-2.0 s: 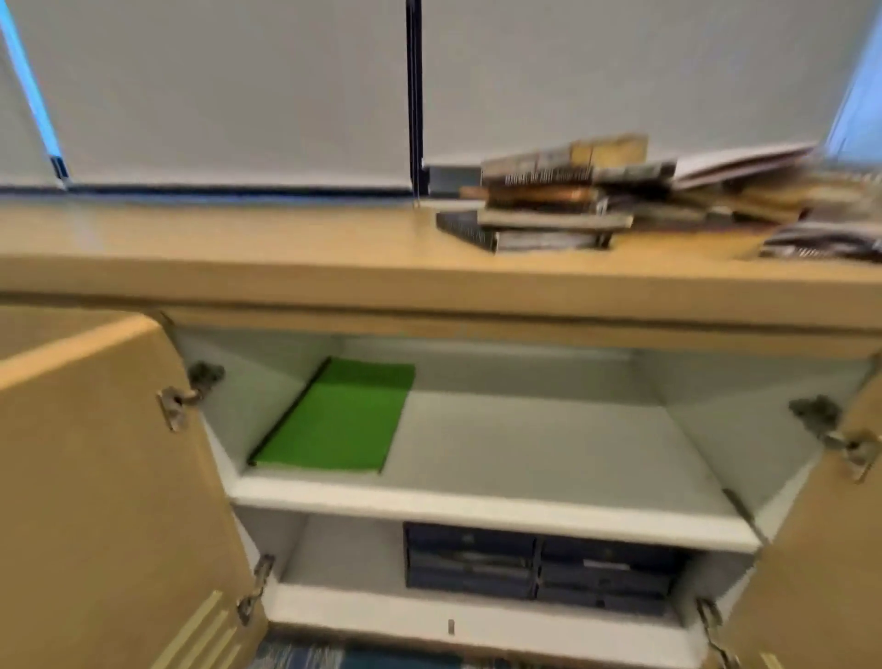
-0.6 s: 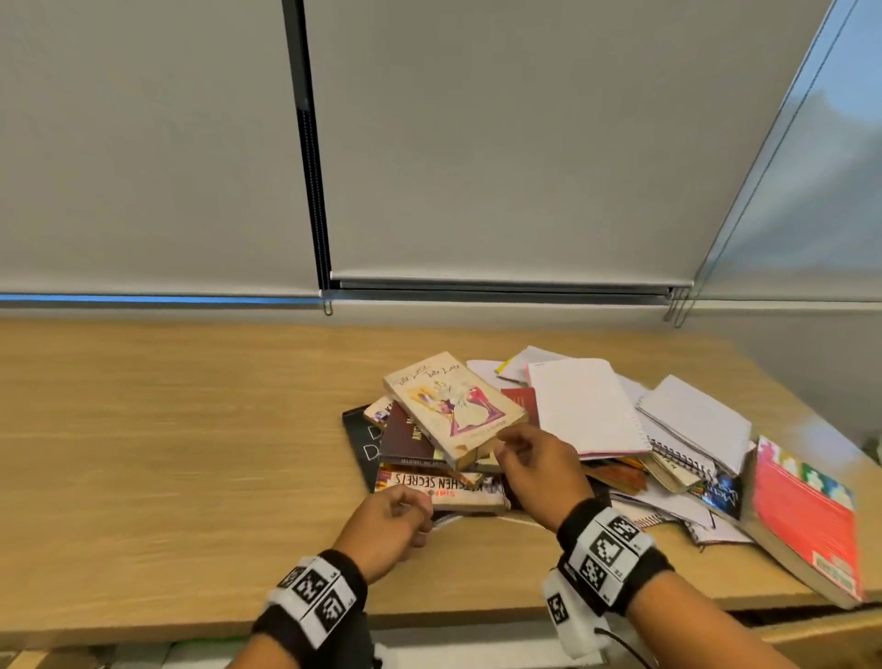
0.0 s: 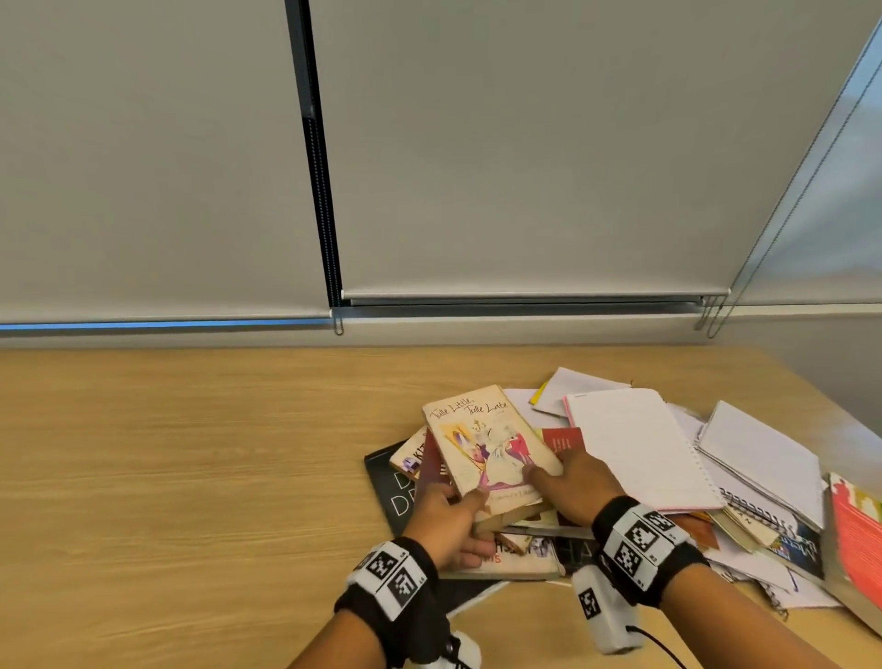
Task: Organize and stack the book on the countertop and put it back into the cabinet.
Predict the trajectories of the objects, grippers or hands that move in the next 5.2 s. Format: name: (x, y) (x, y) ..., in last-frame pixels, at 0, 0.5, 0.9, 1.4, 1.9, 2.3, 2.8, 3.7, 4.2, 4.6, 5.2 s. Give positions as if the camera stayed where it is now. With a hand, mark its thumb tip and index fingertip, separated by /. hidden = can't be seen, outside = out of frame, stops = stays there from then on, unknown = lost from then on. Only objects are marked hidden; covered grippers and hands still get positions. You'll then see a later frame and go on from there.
cream illustrated paperback: (491, 451) (309, 481) (305, 510) (27, 503) stops
maroon and yellow manual: (438, 469) (501, 469) (501, 474) (357, 421) (283, 524) (269, 524) (254, 494) (171, 459) stops
Kitchen Secrets cookbook: (411, 452) (411, 452) (411, 452) (411, 452) (411, 452) (476, 472) (454, 457) (244, 525) (268, 531) (259, 540) (244, 526)
Kitchen Secrets cookbook: (521, 560) (521, 560) (521, 560) (521, 560) (521, 560) (521, 560) (521, 560) (521, 560) (521, 560) (521, 560) (466, 483)
small white spiral notebook: hidden hidden hidden hidden (549, 503) (549, 503) (549, 503) (549, 503) (460, 490) (380, 386) (346, 407)
left hand: (486, 485)/(473, 494) (287, 508)/(285, 507) (289, 546)/(252, 510) (382, 562)/(372, 509) (219, 532)/(215, 513) (325, 636)/(346, 559) (332, 547)/(329, 519) (220, 544)/(207, 535) (247, 552)/(238, 531) (244, 567)/(232, 545) (317, 525)/(324, 506)
right hand: (525, 465)/(542, 468) (474, 499)/(484, 456) (496, 539)/(473, 464) (370, 450)/(371, 428) (233, 529)/(243, 505) (389, 524)/(392, 459) (426, 483)/(428, 459) (253, 563)/(251, 518) (480, 566)/(433, 502) (386, 412)/(375, 391) (373, 547)/(383, 531)

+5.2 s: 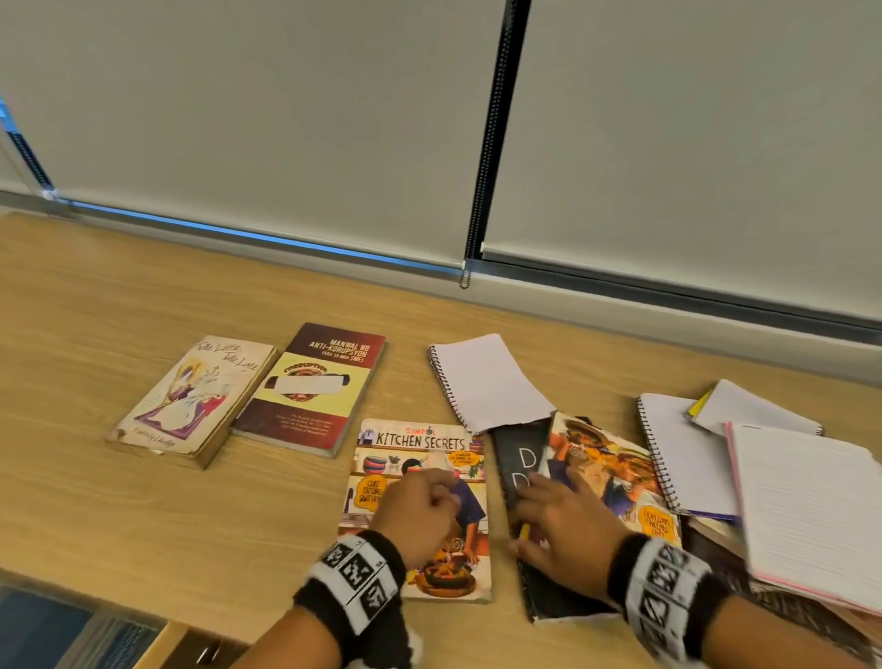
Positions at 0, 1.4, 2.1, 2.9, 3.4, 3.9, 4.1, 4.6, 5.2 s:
Kitchen Secrets cookbook: (613, 497) (608, 609) (405, 537) (412, 507) (421, 515) (432, 552) (432, 554) (458, 553) (458, 553)
black Data-Driven DEI book: (537, 497) (537, 497) (537, 497) (537, 497) (537, 497) (537, 497) (537, 497) (586, 517) (590, 532)
Robert Harris Conspirata hardcover: (772, 600) (772, 600) (772, 600) (772, 600) (772, 600) (772, 600) (772, 600) (772, 600) (790, 631)
left hand: (449, 497)/(454, 476) (502, 503)/(495, 469) (363, 516)/(356, 510) (348, 495)/(348, 480) (369, 493)/(370, 476) (379, 525)/(385, 509) (376, 534)/(377, 508) (615, 605)/(568, 549) (728, 604)/(723, 595)
right hand: (509, 539)/(512, 520) (641, 511)/(600, 508) (479, 492)/(471, 524) (457, 505)/(469, 486) (469, 501)/(470, 479) (483, 541)/(490, 502) (480, 544)/(489, 509) (611, 533)/(642, 505) outside

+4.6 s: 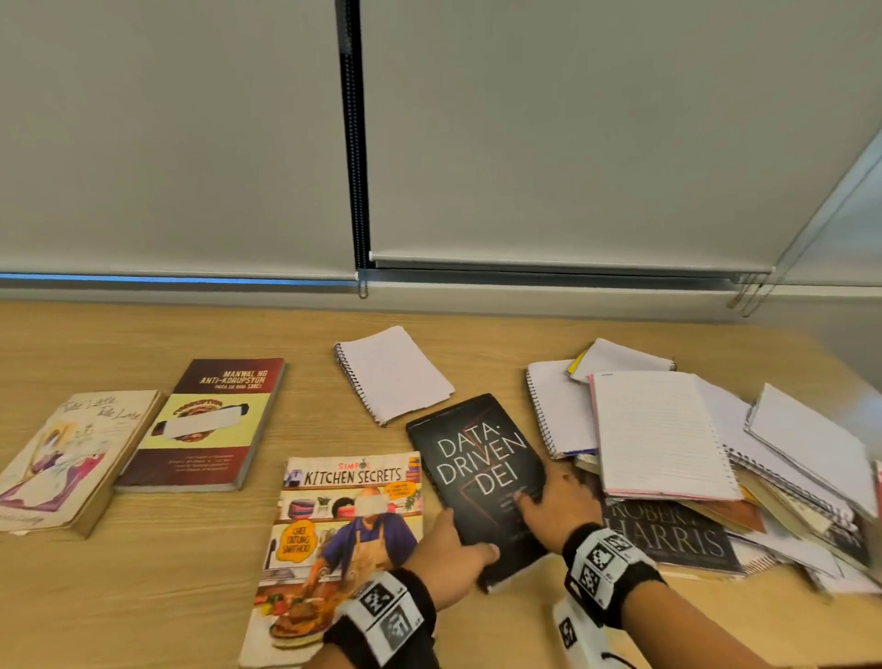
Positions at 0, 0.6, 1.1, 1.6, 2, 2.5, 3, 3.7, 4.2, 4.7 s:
black Data-Driven DEI book: (485, 483) (474, 492) (474, 492) (474, 492) (474, 492) (474, 492) (474, 492) (478, 501) (497, 480) (311, 550)
Robert Harris Conspirata hardcover: (668, 531) (665, 534) (668, 511) (578, 539) (356, 541) (335, 557) stops
left hand: (511, 550)/(474, 515) (607, 525)/(603, 518) (631, 474)/(619, 482) (528, 509)/(508, 520) (299, 585)/(293, 604) (284, 612)/(279, 613) (282, 607)/(276, 607) (408, 571)/(393, 521) (402, 556)/(390, 513) (275, 604)/(280, 566)
right hand: (513, 492)/(538, 461) (707, 559)/(720, 548) (716, 514)/(700, 548) (628, 601)/(574, 578) (408, 566)/(404, 567) (386, 576)/(389, 560) (387, 576)/(391, 558) (494, 488)/(508, 499) (523, 437)/(533, 451) (390, 519)/(387, 517)

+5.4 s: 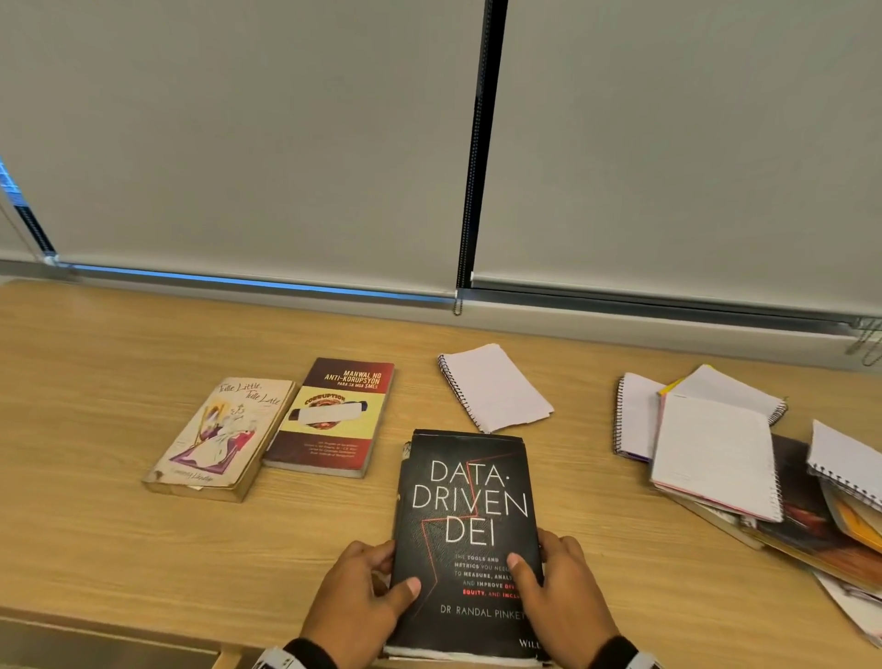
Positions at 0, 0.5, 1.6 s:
black Data-Driven DEI book: (464, 542) (470, 543) (638, 529)
left hand: (423, 585)/(421, 544) (420, 586)/(415, 545) (570, 556)/(563, 526)
right hand: (509, 548)/(517, 521) (508, 548)/(513, 523) (644, 534)/(643, 529)

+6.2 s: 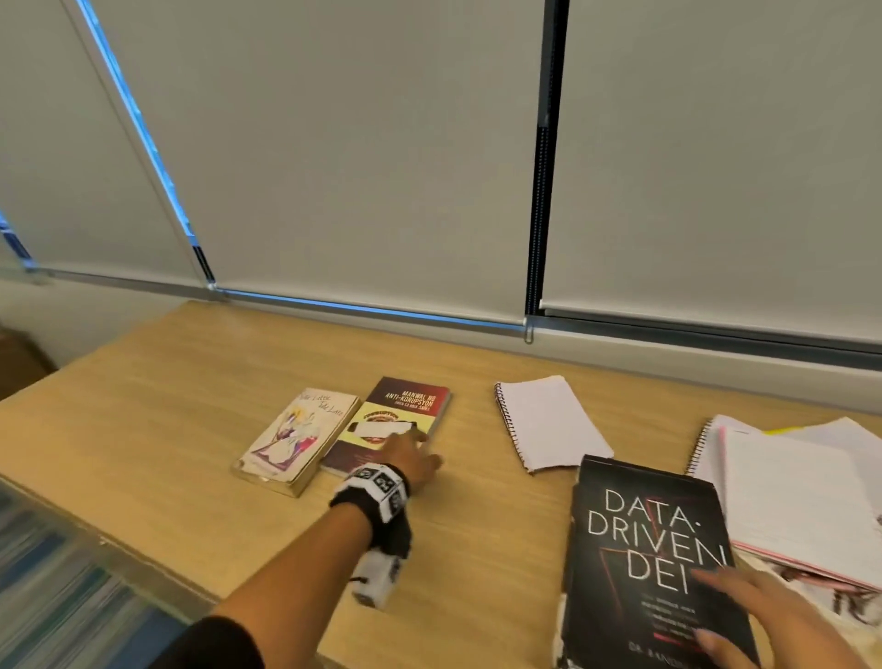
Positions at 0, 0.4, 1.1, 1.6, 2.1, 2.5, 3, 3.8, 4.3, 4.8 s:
maroon and yellow manual: (389, 426) (388, 439) (422, 506) (565, 506) (654, 577) (651, 571) (655, 572) (654, 569) (660, 573) (663, 575)
white and red Church paperback: (827, 596) (827, 596) (827, 596) (827, 596) (827, 596) (827, 596) (827, 596) (836, 591) (833, 582) outside
left hand: (444, 455)/(428, 438) (417, 486)/(396, 450) (402, 510)/(399, 512) (527, 517)/(528, 498) (630, 580)/(592, 570) (627, 574)/(605, 544) (623, 570)/(612, 526) (615, 566)/(601, 526) (618, 568)/(605, 530) (622, 563)/(607, 525)
right hand: (694, 613)/(669, 549) (490, 594)/(490, 538) (450, 534)/(464, 522) (620, 558)/(626, 512) (718, 627)/(716, 584) (703, 607)/(706, 577) (712, 606)/(725, 569) (867, 611)/outside (834, 581)/(844, 592) outside

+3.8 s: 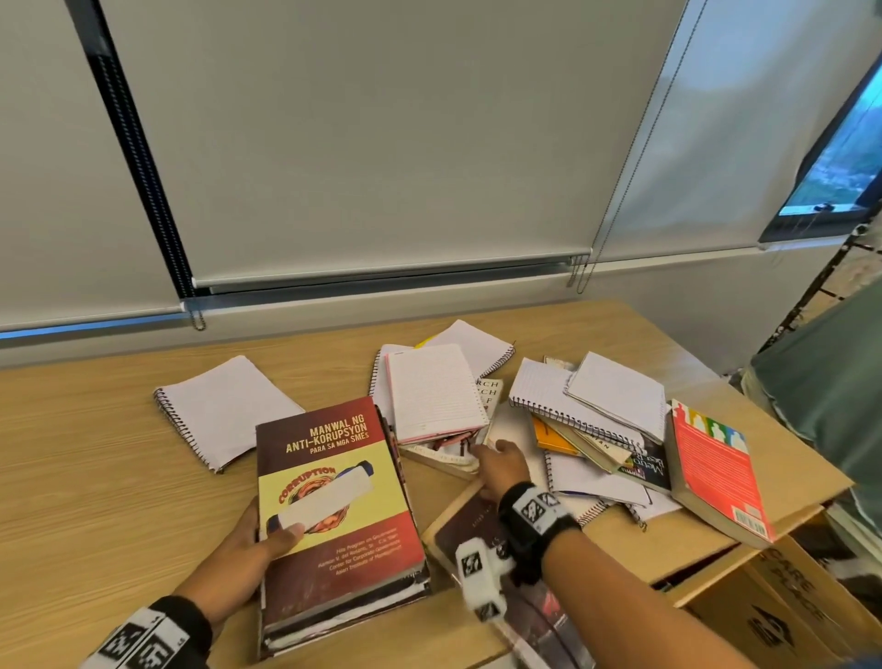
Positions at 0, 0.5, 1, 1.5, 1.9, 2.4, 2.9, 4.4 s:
maroon and yellow manual: (332, 502) (336, 502) (334, 504) (340, 584) stops
white and red Church paperback: (458, 441) (456, 436) (478, 416) (506, 395) (332, 476) (338, 486) (423, 433) (509, 465)
thick red paperback: (717, 469) (717, 469) (717, 469) (717, 469) (717, 469) (717, 469) (717, 469) (783, 391)
left hand: (303, 519)/(291, 488) (304, 520)/(293, 491) (303, 514)/(290, 486) (312, 479)/(297, 438) (316, 480)/(326, 455) (323, 490)/(278, 517) (399, 454)/(395, 431) (564, 519)/(571, 483)
right hand: (470, 445)/(489, 446) (456, 436)/(462, 439) (484, 388)/(483, 399) (529, 373)/(536, 377) (381, 492)/(374, 493) (375, 505)/(386, 500) (460, 469)/(459, 450) (824, 337)/(838, 303)

